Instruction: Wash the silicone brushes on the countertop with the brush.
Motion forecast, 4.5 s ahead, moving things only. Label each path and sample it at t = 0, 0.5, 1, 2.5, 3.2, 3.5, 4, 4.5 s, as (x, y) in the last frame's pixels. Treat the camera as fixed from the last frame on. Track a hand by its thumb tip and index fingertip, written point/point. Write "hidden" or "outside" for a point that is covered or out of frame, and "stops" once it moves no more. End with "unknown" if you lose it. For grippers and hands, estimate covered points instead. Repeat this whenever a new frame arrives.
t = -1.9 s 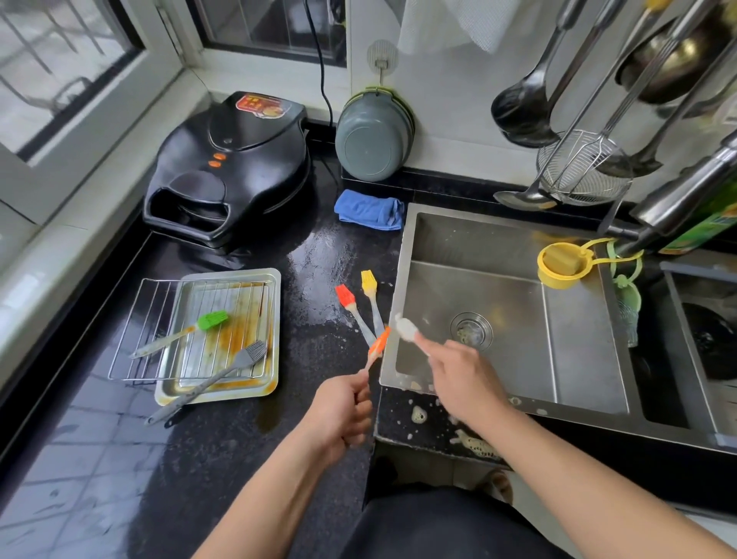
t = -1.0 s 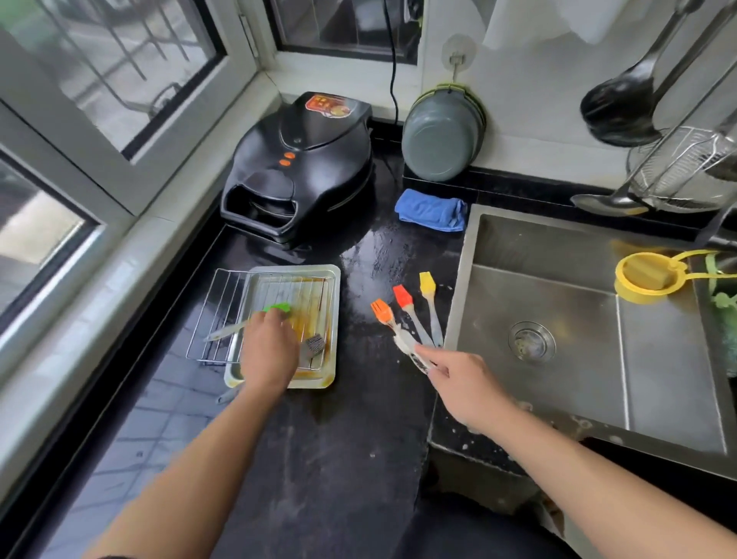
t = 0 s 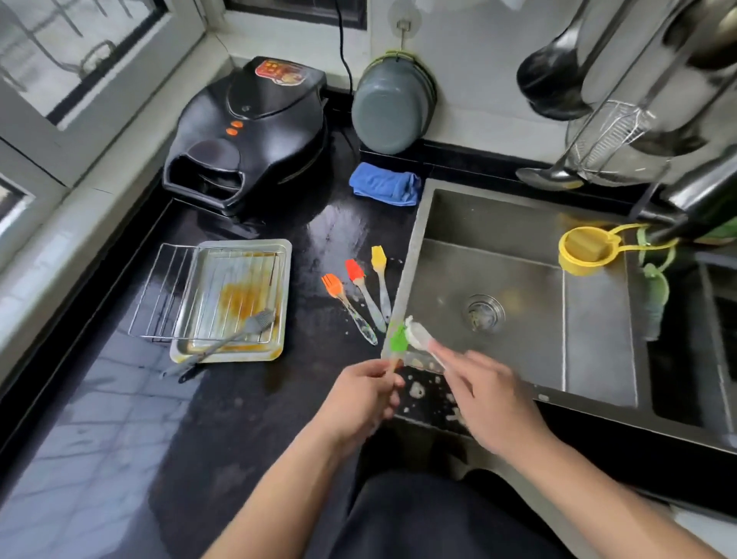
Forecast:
white scrub brush: (425, 342) (485, 332) (499, 337) (479, 325) (486, 334) (472, 353) (475, 323) (468, 362)
green silicone brush: (394, 358) (471, 362) (491, 364) (480, 362) (474, 371) (472, 368) (467, 377) (464, 367)
left hand: (394, 384)/(406, 375) (469, 387)/(480, 372) (492, 390)/(497, 348) (478, 389)/(479, 335) (477, 403)/(475, 347) (472, 403)/(477, 351) (467, 409)/(471, 353) (469, 392)/(472, 350)
right hand: (449, 365)/(429, 333) (515, 356)/(487, 327) (527, 351)/(498, 327) (503, 339)/(474, 319) (506, 345)/(480, 327) (499, 368)/(467, 346) (501, 336)/(473, 313) (495, 374)/(469, 353)

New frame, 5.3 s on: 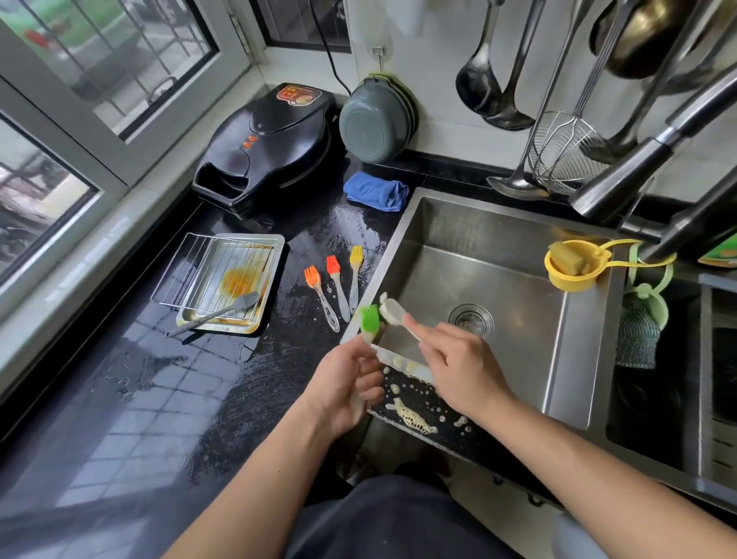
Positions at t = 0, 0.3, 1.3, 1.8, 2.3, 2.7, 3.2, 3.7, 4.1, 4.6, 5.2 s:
white scrub brush: (398, 316) (405, 313) (387, 331) (389, 321) (371, 332) (349, 368) (343, 347) (362, 329) (306, 328) (264, 335) (245, 358)
green silicone brush: (366, 338) (381, 341) (383, 334) (374, 330) (362, 329) (345, 317) (346, 292) (328, 325) (305, 319) (268, 314) (269, 315)
left hand: (376, 350)/(382, 338) (386, 344)/(392, 343) (383, 347)/(399, 343) (375, 365)/(395, 331) (339, 308)/(379, 314) (300, 300)/(362, 299) (317, 303)/(356, 298) (327, 346)/(345, 340) (308, 338)/(317, 335) (253, 360)/(293, 317) (236, 308)/(288, 308)
right hand: (423, 339)/(405, 308) (428, 336)/(403, 310) (415, 351)/(386, 324) (413, 342)/(386, 312) (399, 352)/(371, 327) (382, 391)/(348, 370) (370, 365)/(342, 347) (386, 345)/(363, 319) (337, 344)/(306, 319) (290, 354)/(263, 331) (272, 372)/(247, 351)

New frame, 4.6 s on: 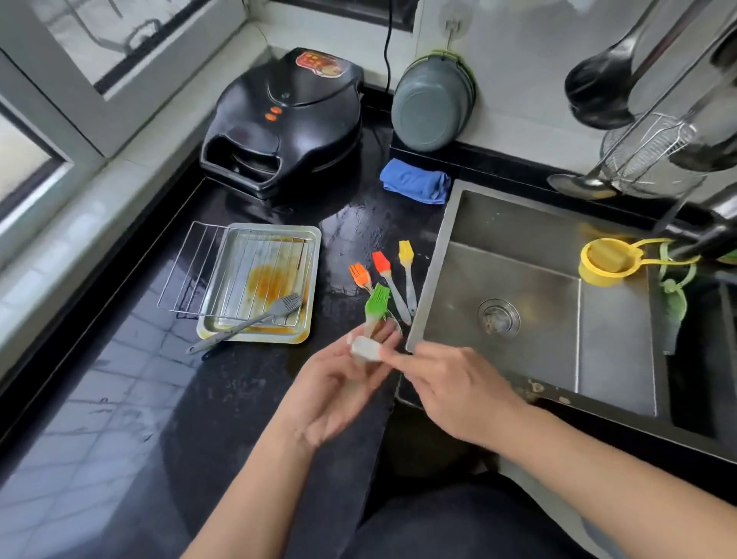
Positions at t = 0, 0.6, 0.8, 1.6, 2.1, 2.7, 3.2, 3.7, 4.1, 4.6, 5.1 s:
white scrub brush: (373, 350) (355, 380) (355, 373) (370, 329) (390, 318) (365, 351) (348, 364) (352, 366) (398, 370) (432, 353) (429, 353)
green silicone brush: (371, 325) (360, 324) (358, 308) (366, 332) (362, 337) (369, 332) (362, 322) (363, 311) (351, 314) (365, 306) (365, 306)
left hand: (368, 382)/(394, 327) (321, 318)/(377, 315) (325, 318)/(373, 312) (350, 347)/(362, 358) (347, 349)/(361, 359) (362, 357)/(374, 354) (346, 375)/(377, 332) (340, 342)/(367, 332) (349, 342)/(361, 341) (318, 321)/(312, 328) (239, 318)/(238, 319)
right hand: (408, 371)/(373, 346) (393, 394)/(358, 371) (387, 391)/(356, 366) (407, 350)/(377, 321) (414, 337)/(389, 311) (400, 375)/(370, 342) (376, 385)/(346, 359) (381, 381)/(355, 357) (421, 388)/(398, 362) (451, 371)/(434, 344) (446, 370)/(430, 345)

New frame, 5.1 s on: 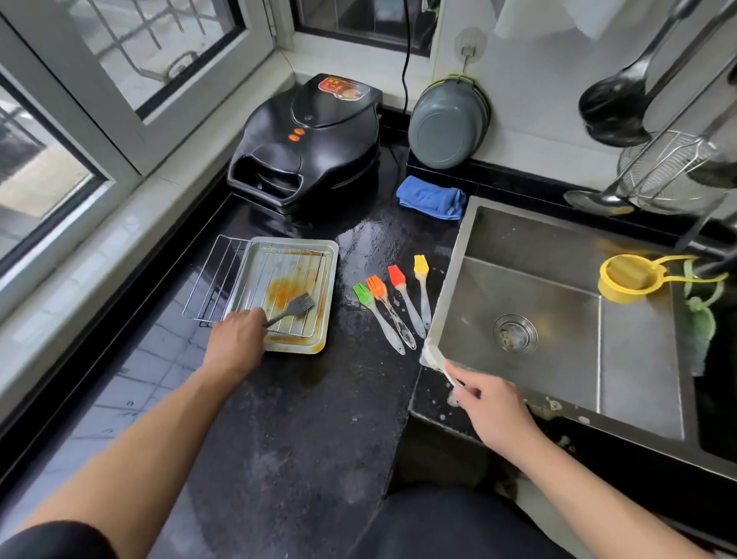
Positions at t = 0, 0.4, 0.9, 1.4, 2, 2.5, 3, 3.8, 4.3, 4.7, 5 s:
white scrub brush: (443, 367) (513, 376) (450, 380) (439, 392) (454, 375) (455, 374) (461, 366) (463, 383) (497, 374) (432, 387) (453, 378)
gray silicone brush: (269, 323) (407, 401) (419, 399) (417, 398) (416, 398) (417, 398) (419, 398) (417, 398) (410, 391) (416, 395) (417, 398)
left hand: (258, 328)/(256, 329) (403, 403)/(397, 413) (415, 397)/(409, 409) (416, 396)/(410, 406) (413, 398)/(409, 408) (414, 399)/(409, 410) (414, 398)/(410, 409) (415, 400)/(412, 411) (404, 390)/(418, 386) (413, 403)/(421, 381) (413, 402)/(422, 382)
right hand: (460, 384)/(444, 358) (527, 407)/(513, 371) (475, 412)/(453, 372) (472, 424)/(447, 385) (486, 406)/(463, 369) (488, 406)/(461, 369) (489, 401)/(469, 359) (491, 417)/(468, 380) (510, 405)/(506, 369) (470, 421)/(445, 384) (481, 417)/(455, 381)

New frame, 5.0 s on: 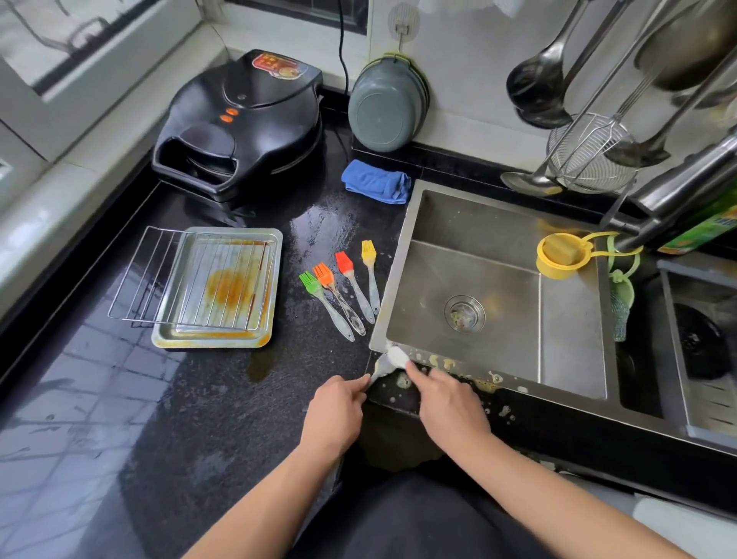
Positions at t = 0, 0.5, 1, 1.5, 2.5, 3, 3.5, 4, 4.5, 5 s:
white scrub brush: (402, 361) (405, 355) (412, 339) (411, 357) (376, 391) (386, 376) (356, 393) (332, 414) (430, 357) (392, 372)
gray silicone brush: (367, 384) (367, 386) (369, 386) (371, 386) (352, 398) (355, 392) (357, 394) (360, 390) (379, 375) (383, 372)
left hand: (363, 388)/(372, 367) (364, 388)/(372, 368) (363, 389)/(373, 369) (364, 385)/(373, 365) (323, 424)/(331, 416) (324, 418)/(334, 408) (322, 426)/(332, 408) (285, 389)/(334, 403) (346, 385)/(352, 379) (344, 410)/(349, 405)
right hand: (429, 397)/(404, 364) (432, 381)/(411, 351) (440, 367)/(420, 334) (441, 388)/(422, 351) (410, 423)/(383, 388) (404, 410)/(390, 374) (375, 427)/(358, 388) (367, 442)/(341, 405) (443, 389)/(437, 352) (422, 406)/(405, 369)

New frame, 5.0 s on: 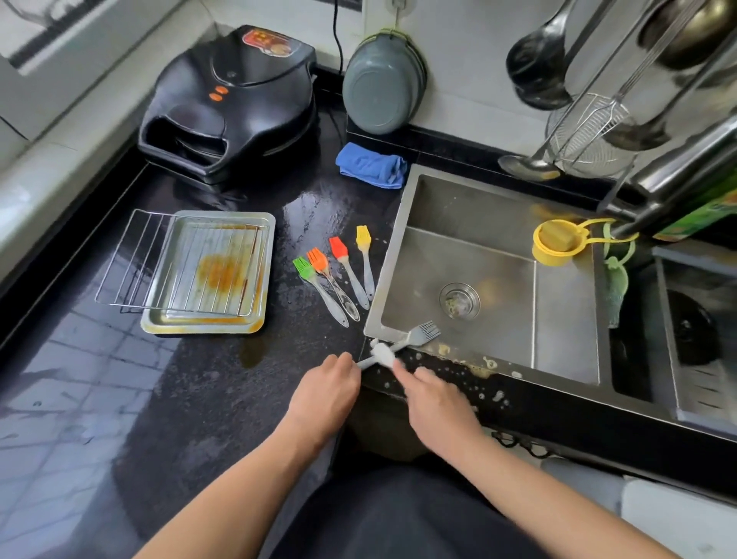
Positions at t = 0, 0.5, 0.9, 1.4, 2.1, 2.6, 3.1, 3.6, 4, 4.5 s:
white scrub brush: (387, 357) (397, 330) (383, 338) (350, 366) (420, 326) (498, 291) (498, 287) (429, 295) (384, 309) (393, 349)
gray silicone brush: (378, 357) (355, 361) (355, 360) (357, 353) (391, 311) (423, 303) (420, 306) (395, 308) (365, 324) (368, 364)
left hand: (338, 395)/(343, 390) (326, 394)/(331, 394) (330, 388)/(329, 384) (331, 391)/(331, 386) (372, 336)/(374, 329) (414, 307)/(412, 308) (416, 308)/(411, 311) (392, 305)/(390, 333) (343, 320)/(346, 313) (355, 360)/(352, 366)
right hand: (416, 391)/(399, 354) (420, 355)/(407, 327) (408, 368)/(389, 337) (383, 394)/(360, 363) (439, 350)/(427, 321) (508, 306)/(495, 289) (511, 299)/(497, 283) (463, 330)/(439, 292) (424, 344)/(389, 311) (426, 379)/(397, 344)

